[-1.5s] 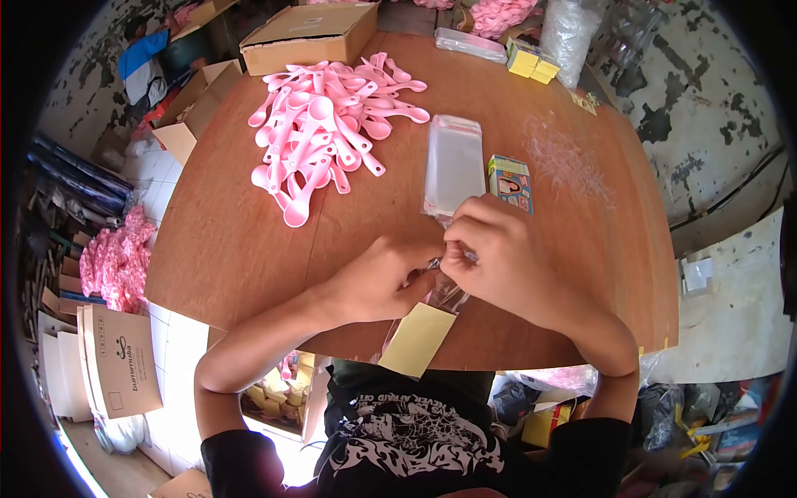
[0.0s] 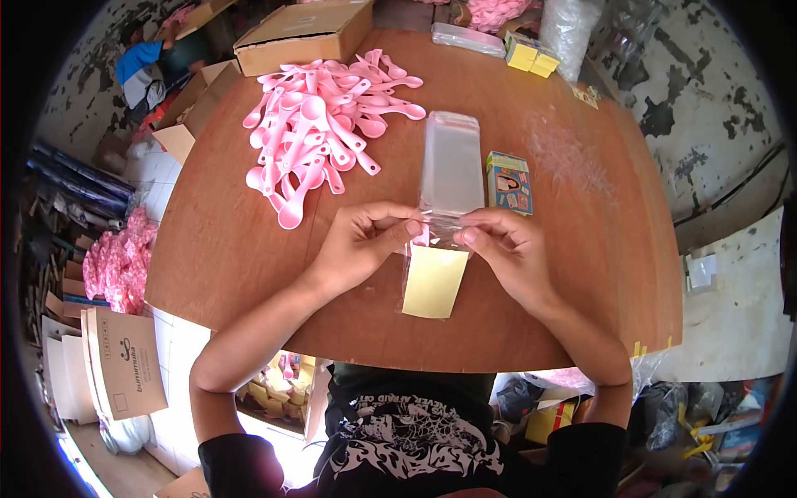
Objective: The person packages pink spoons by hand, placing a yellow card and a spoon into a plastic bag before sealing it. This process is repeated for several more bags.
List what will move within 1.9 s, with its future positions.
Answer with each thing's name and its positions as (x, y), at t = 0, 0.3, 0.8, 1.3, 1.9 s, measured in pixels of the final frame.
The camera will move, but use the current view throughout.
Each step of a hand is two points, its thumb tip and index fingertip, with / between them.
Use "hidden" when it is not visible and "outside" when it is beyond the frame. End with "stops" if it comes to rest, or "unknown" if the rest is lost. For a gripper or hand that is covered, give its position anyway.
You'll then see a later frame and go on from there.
clear plastic bag with yellow card and pink spoon: (435, 274) (437, 274) (435, 273) (417, 259) (299, 384)
left hand: (414, 224)/(425, 217) (408, 228)/(423, 224) (419, 249)/(423, 230) (400, 245)/(410, 212) (283, 385)/(306, 379)
right hand: (468, 230)/(461, 222) (474, 236)/(462, 234) (462, 248)/(457, 238) (588, 449)/(582, 404) outside/(608, 497)

